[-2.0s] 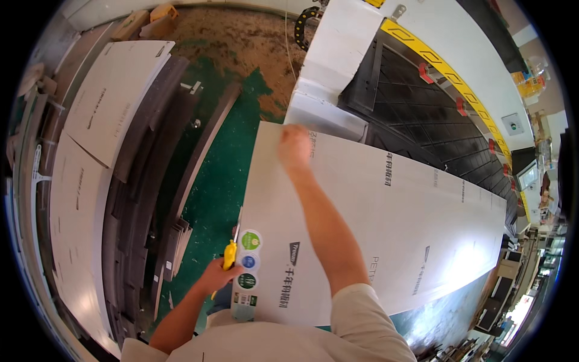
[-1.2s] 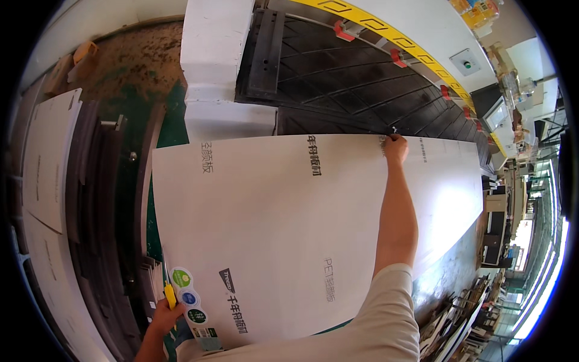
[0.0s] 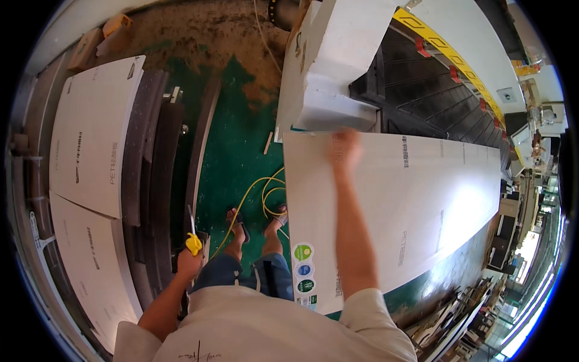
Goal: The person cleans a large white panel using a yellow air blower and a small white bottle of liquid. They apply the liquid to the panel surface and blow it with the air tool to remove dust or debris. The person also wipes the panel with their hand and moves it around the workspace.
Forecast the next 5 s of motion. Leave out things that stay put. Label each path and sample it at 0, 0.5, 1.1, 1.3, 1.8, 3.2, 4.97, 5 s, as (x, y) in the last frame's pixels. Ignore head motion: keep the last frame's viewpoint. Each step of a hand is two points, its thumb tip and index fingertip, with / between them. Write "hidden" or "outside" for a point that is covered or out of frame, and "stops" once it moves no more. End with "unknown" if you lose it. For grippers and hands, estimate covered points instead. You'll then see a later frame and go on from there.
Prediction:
yellow air blow gun with hose: (193, 243) (182, 249) (184, 242) (191, 255) (191, 272) (209, 323) (232, 327) (232, 327)
small dark scraper blade: hidden hidden (286, 130) (273, 135) hidden (297, 190) hidden hidden
left hand: (203, 251)/(197, 251) (182, 252)/(177, 245) (184, 249)/(180, 237) (192, 261)/(186, 250) (197, 277)/(192, 269) (220, 324)/(215, 319) (238, 330)/(228, 324) (238, 329)/(229, 324)
right hand: (338, 134)/(337, 134) (304, 130)/(305, 128) (292, 134)/(291, 131) (282, 135)/(281, 134) (298, 150)/(292, 146) (297, 194)/(298, 189) (308, 325)/(302, 325) (308, 323)/(302, 323)

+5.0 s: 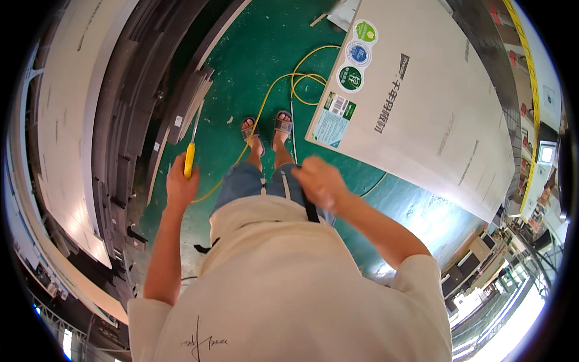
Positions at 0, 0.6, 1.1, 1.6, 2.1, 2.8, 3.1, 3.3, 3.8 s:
yellow air blow gun with hose: (189, 160) (213, 182) (241, 88) outside outside stops
small dark scraper blade: hidden (359, 103) (359, 90) (384, 83) (408, 81) (420, 65) stops
left hand: (196, 166)/(187, 155) (214, 192)/(199, 189) (244, 107)/(226, 102) (264, 10)/(227, 8) outside stops
right hand: (304, 181)/(298, 175) (354, 106)/(351, 103) (354, 95)/(351, 88) (380, 89)/(377, 84) (408, 81)/(406, 82) (420, 65)/(418, 65) stops

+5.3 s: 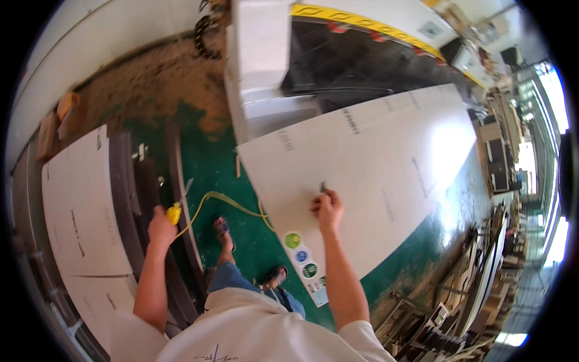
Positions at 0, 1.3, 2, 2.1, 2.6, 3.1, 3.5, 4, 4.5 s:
yellow air blow gun with hose: (174, 214) (412, 214) (445, 168) (440, 171) (440, 166) (458, 145) (415, 222) (418, 267) (376, 324)
small dark scraper blade: (323, 189) (428, 166) (451, 92) (453, 82) (457, 32) (457, 32) (457, 32) hidden hidden
small white squeeze bottle: hidden hidden (481, 54) (481, 54) (478, 53) (468, 42) (457, 96) (422, 187) (388, 234)
left hand: (173, 220)/(164, 205) (418, 219)/(410, 229) (449, 172)/(444, 180) (445, 173)/(440, 182) (445, 166)/(437, 167) (462, 148)/(453, 148) (420, 214)/(412, 226) (424, 259)/(420, 263) (380, 314)/(376, 310)
right hand: (323, 194)/(321, 191) (427, 165)/(423, 164) (452, 30)/(449, 27) (442, 27)/(439, 22) (474, 50)/(477, 49) (463, 41)/(462, 42) (452, 98)/(451, 93) (421, 191)/(416, 188) (386, 234)/(379, 230)

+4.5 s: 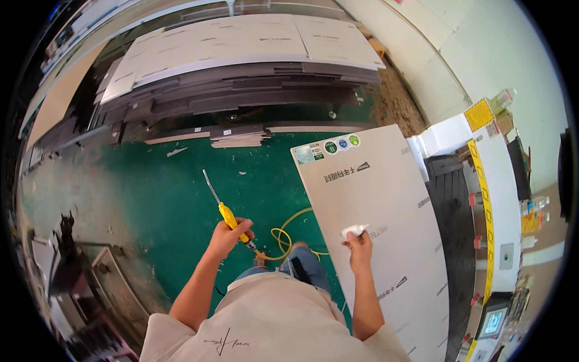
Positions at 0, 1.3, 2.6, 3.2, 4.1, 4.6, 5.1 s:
yellow air blow gun with hose: (229, 218) (387, 113) (412, 153) (411, 146) stops
small white squeeze bottle: (354, 232) (339, 170) (389, 114) (394, 122) stops
left hand: (248, 222)/(249, 224) (378, 121)/(379, 121) (400, 155)/(398, 158) stops
right hand: (350, 234)/(352, 229) (336, 169)/(339, 174) (391, 114)/(386, 119) (397, 123)/(391, 126) (394, 123)/(389, 124) stops

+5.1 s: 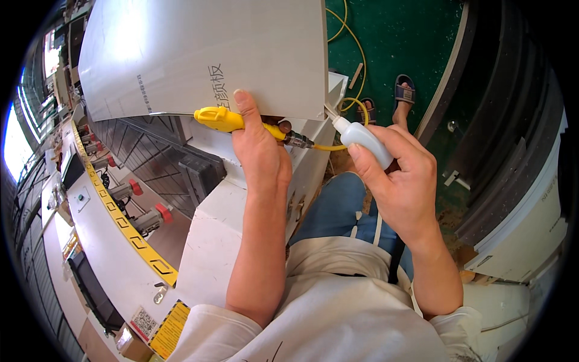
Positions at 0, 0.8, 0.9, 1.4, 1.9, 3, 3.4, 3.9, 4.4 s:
yellow air blow gun with hose: (223, 119) (135, 61) (160, 35) (179, 23) stops
small white squeeze bottle: (364, 142) (351, 146) (351, 148) (342, 144) (343, 140) (361, 143) (362, 142) (359, 146) (357, 149)
left hand: (237, 92)/(260, 97) (164, 57)/(163, 72) (172, 44)/(167, 53) (325, 76)/(318, 62) (335, 110)/(334, 87) (358, 108)/(337, 93) stops
right hand: (355, 150)/(364, 133) (345, 154)/(353, 140) (345, 155)/(352, 140) (339, 154)/(346, 134) (339, 152)/(346, 130) (350, 151)/(366, 131) (351, 150)/(365, 131) (351, 153)/(363, 137) (347, 154)/(361, 138)

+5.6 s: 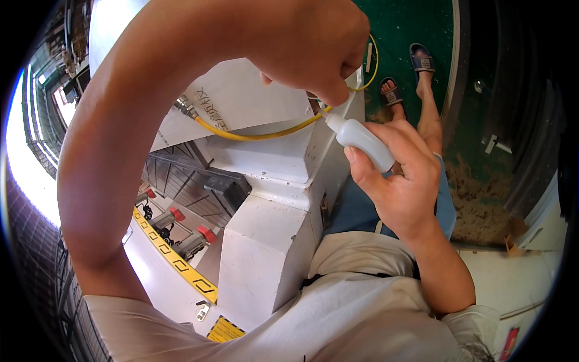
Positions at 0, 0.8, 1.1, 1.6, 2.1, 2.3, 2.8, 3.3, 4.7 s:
yellow air blow gun with hose: (185, 106) (185, 106) (185, 106) (185, 106) (185, 106) (185, 106) (185, 106) (185, 106) (159, 119)
small white squeeze bottle: (362, 143) (363, 142) (363, 143) (357, 137) (349, 155) (340, 156) (333, 151) (333, 148) (33, 258)
left hand: (339, 91)/(302, 76) (340, 91)/(304, 79) (343, 91)/(306, 79) (344, 87)/(304, 78) outside/(198, 19) (189, 25)/(193, 45) (200, 28)/(201, 51) (200, 27)/(201, 51) (218, 78)/(211, 86)
right hand: (352, 153)/(363, 131) (355, 150)/(363, 129) (354, 152)/(364, 130) (352, 151)/(359, 125) (345, 170)/(347, 147) (340, 166)/(336, 142) (343, 156)/(328, 137) (345, 148)/(324, 128) (51, 271)/(31, 255)

